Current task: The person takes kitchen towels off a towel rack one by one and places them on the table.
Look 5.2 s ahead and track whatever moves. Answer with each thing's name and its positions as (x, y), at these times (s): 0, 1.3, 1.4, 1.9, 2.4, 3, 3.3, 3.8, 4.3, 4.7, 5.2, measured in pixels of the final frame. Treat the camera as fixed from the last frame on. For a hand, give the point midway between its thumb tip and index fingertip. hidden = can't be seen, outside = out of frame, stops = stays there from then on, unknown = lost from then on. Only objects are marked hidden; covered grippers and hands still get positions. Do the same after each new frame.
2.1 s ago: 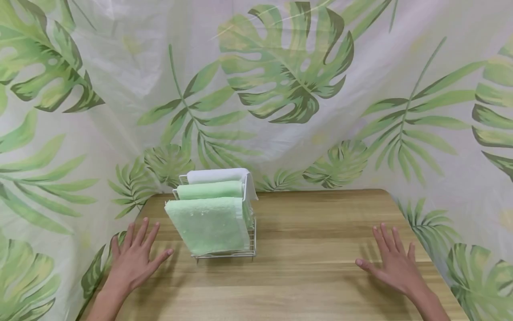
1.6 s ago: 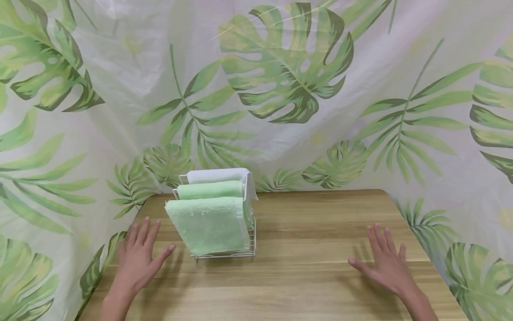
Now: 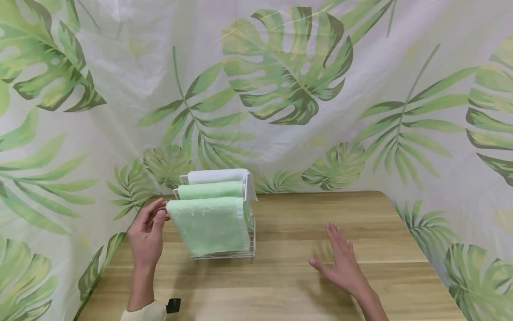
right hand: (308, 240) (282, 226) (276, 221) (255, 208) (237, 196) (215, 196) (208, 195) (193, 196) (194, 206) (200, 205) (203, 202)

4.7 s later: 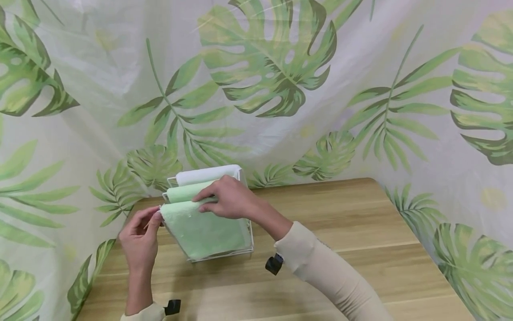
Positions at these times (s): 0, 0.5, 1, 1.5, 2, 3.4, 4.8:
light green towel: (207, 228) (209, 227) (206, 219) (199, 205) (195, 197) (278, 192) (291, 256)
right hand: (188, 206) (191, 203) (187, 194) (182, 176) (181, 164) (272, 158) (277, 226)

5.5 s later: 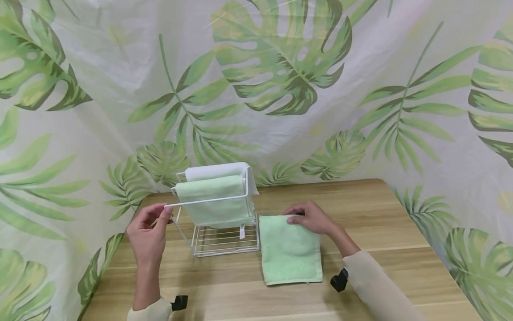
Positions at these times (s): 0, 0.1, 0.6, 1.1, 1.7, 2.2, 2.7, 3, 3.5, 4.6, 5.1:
light green towel with tag: (216, 201) (216, 201) (216, 201) (216, 201) (216, 201) (216, 201) (216, 201) (216, 201) (216, 201) (215, 203) (208, 188)
right hand: (275, 217) (274, 216) (271, 216) (271, 216) (260, 179) (240, 170) (218, 174) (208, 178) (201, 182) (200, 183) (196, 163)

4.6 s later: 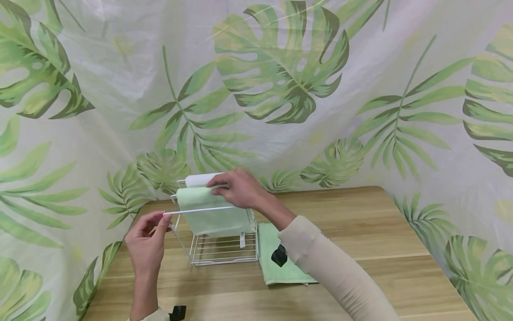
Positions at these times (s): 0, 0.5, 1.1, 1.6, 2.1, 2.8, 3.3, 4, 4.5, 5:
light green towel with tag: (215, 210) (209, 194) (203, 174) (198, 162) (216, 151) (276, 153) (317, 170) (339, 200) (345, 222) (348, 245)
right hand: (201, 190) (197, 170) (193, 147) (192, 132) (217, 120) (277, 123) (314, 138) (336, 173) (339, 198) (341, 219)

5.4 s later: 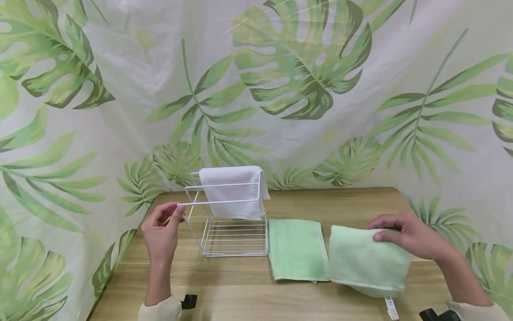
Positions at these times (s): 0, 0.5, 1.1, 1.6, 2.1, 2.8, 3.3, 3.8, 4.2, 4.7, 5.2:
light green towel with tag: (369, 259) (361, 258) (348, 258) (345, 254) (345, 253) (340, 262) stops
right hand: (359, 233) (349, 232) (336, 222) (330, 222) (328, 223) (317, 208) (298, 196) (280, 184) (264, 172) (245, 166) (232, 168)

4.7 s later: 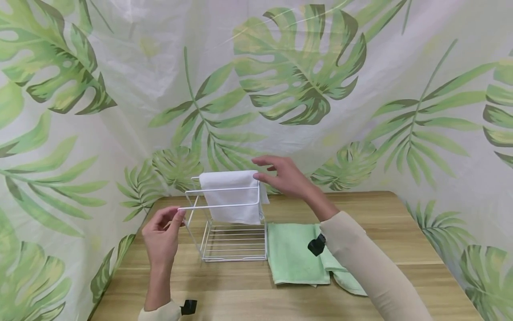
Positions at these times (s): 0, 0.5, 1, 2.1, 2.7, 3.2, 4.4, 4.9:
white towel: (232, 196) (232, 196) (232, 196) (235, 198) (236, 191) (234, 174) (270, 153) (316, 166)
right hand: (244, 170) (232, 171) (228, 171) (229, 176) (230, 165) (233, 146) (270, 119) (312, 134)

